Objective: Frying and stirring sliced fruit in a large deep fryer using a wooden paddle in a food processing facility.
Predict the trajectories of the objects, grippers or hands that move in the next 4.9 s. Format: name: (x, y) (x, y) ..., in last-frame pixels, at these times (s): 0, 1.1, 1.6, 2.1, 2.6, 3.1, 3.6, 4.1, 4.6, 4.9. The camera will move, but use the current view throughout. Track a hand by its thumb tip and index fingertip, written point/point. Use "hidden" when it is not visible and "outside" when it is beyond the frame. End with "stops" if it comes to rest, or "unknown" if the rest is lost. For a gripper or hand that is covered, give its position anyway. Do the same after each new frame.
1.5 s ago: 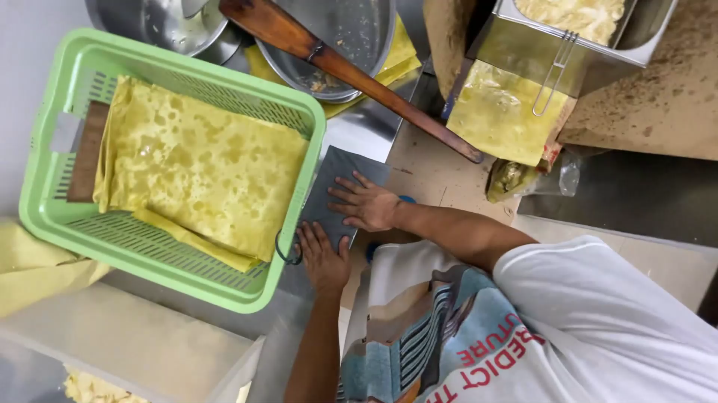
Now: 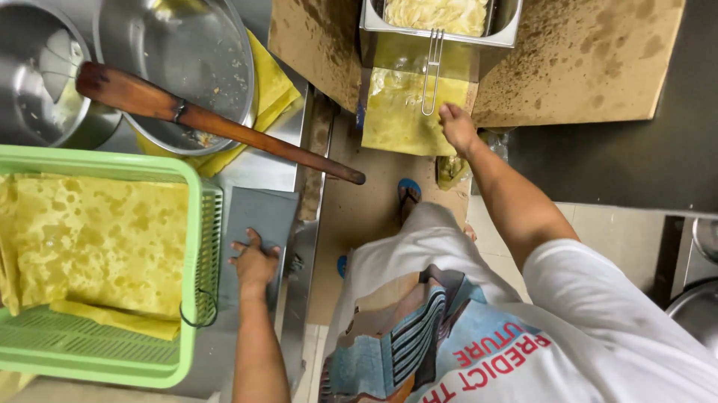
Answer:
long wooden paddle with metal ladle attached: (185, 113) (185, 113) (185, 113) (185, 113) (185, 113) (185, 113) (187, 91) (235, 67) (363, 3) outside
wire fryer basket of sliced fruit: (435, 13) (441, 2) (432, 1) outside stops
left hand: (276, 251)/(249, 233) (274, 248)/(246, 233) (266, 208)/(271, 231) (267, 206)/(270, 232) (267, 204)/(269, 230) (266, 203)/(270, 228) (269, 204)/(275, 228) (268, 203)/(274, 226) stops
right hand: (441, 104)/(444, 104) (430, 75)/(423, 96) (426, 107)/(422, 123) (470, 199)/(474, 206) (437, 166)/(441, 172) (300, 164)/(294, 131) (302, 156)/(304, 153) (368, 151)/(353, 158) (479, 153)/(450, 144) (593, 158)/(586, 140)

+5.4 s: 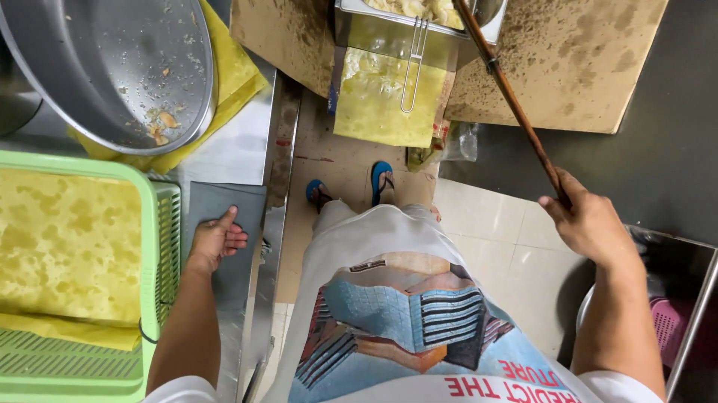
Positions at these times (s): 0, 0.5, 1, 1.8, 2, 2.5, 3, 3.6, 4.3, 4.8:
long wooden paddle with metal ladle attached: (495, 69) (509, 74) (518, 58) (507, 90) (493, 103) (488, 96) (486, 62) (562, 90) (538, 64) (594, 73)
left hand: (236, 208)/(239, 230) (236, 209)/(240, 231) (236, 209)/(240, 232) (237, 209)/(239, 232) (237, 209)/(238, 232) (236, 209)/(238, 232) (237, 209)/(239, 232) (235, 210)/(240, 232) (238, 210)/(246, 229) (378, 145)/(373, 158)
right hand: (545, 201)/(551, 172) (566, 211)/(583, 176) (566, 202)/(582, 164) (533, 217)/(547, 183) (513, 226)/(523, 205) (492, 161)/(502, 152) (510, 122)/(517, 95) (615, 163)/(624, 137) (565, 123)/(565, 105) (637, 144)/(635, 117)

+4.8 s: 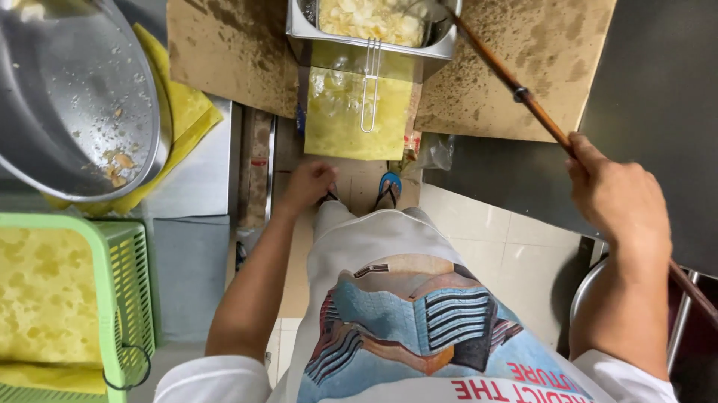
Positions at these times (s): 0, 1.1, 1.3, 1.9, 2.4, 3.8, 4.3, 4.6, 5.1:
long wooden paddle with metal ladle attached: (524, 96) (467, 97) (488, 77) (470, 86) (472, 86) (513, 55) (517, 59) (504, 71) (497, 51)
left hand: (336, 169)/(332, 182) (374, 164)/(366, 128) stops
right hand: (574, 163)/(573, 135) (509, 157)/(509, 134) (522, 146)/(526, 121) (502, 150)/(505, 123) (508, 149)/(510, 130) (563, 118)/(568, 85) (574, 126)/(577, 93) (556, 132)/(556, 98) (543, 116)/(546, 87)

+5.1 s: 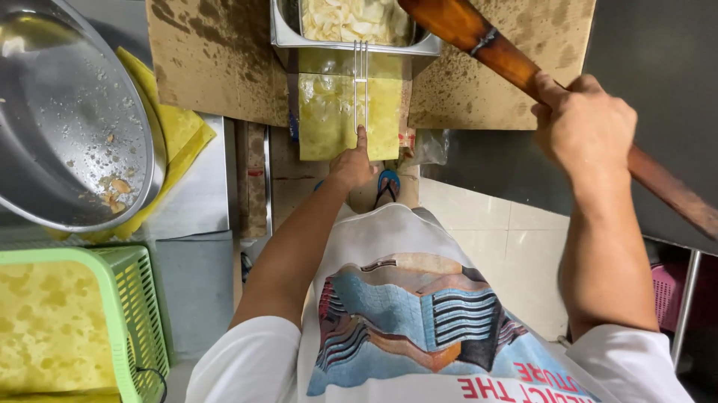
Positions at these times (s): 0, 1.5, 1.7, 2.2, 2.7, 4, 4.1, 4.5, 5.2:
long wooden paddle with metal ladle attached: (487, 44) (509, 56) (491, 50) (460, 46) (455, 39) (454, 77) (463, 82) (458, 77) (456, 77)
right hand: (538, 105)/(539, 76) (579, 121)/(578, 88) (549, 115)/(550, 86) (510, 107)/(513, 84) (500, 103)/(504, 77) (496, 138)/(496, 116) (511, 147)/(506, 123) (502, 136)/(495, 123) (497, 138)/(493, 122)

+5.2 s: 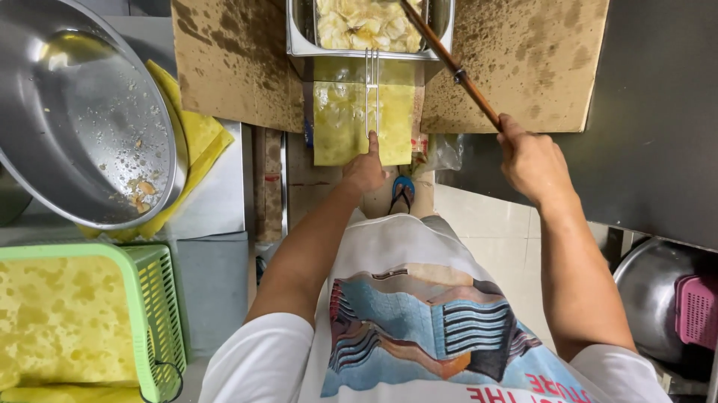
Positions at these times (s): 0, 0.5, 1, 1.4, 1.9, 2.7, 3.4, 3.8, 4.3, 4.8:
long wooden paddle with metal ladle attached: (461, 77) (452, 70) (457, 83) (453, 82) (471, 80) (465, 84) (470, 81) (486, 88) (478, 89) (472, 100)
right hand: (504, 137)/(500, 122) (491, 128)/(489, 112) (499, 145)/(497, 129) (495, 142)/(491, 126) (509, 142)/(506, 126) (503, 145)/(499, 128) (506, 146)/(504, 122) (526, 151)/(524, 126) (515, 150)/(511, 134) (504, 161)/(503, 145)

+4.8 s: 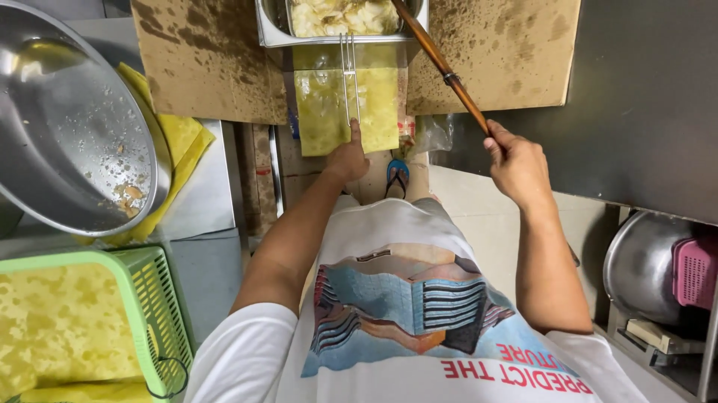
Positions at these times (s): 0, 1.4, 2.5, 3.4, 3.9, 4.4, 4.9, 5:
long wooden paddle with metal ladle attached: (452, 81) (441, 93) (418, 88) (431, 55) (445, 56) (445, 60) (418, 60) (421, 56)
left hand: (374, 162)/(352, 120) (373, 165)/(359, 126) (287, 227)/(284, 230) (313, 257)/(310, 262) (332, 268)/(333, 274) (306, 252)/(304, 258) (295, 243)/(298, 248) (291, 241)/(295, 246)
right hand: (488, 141)/(486, 124) (465, 164)/(468, 141) (453, 150)/(456, 130) (471, 118)/(470, 95) (490, 108)/(485, 90) (489, 116)/(483, 96) (467, 112)/(457, 92) (469, 109)/(462, 86)

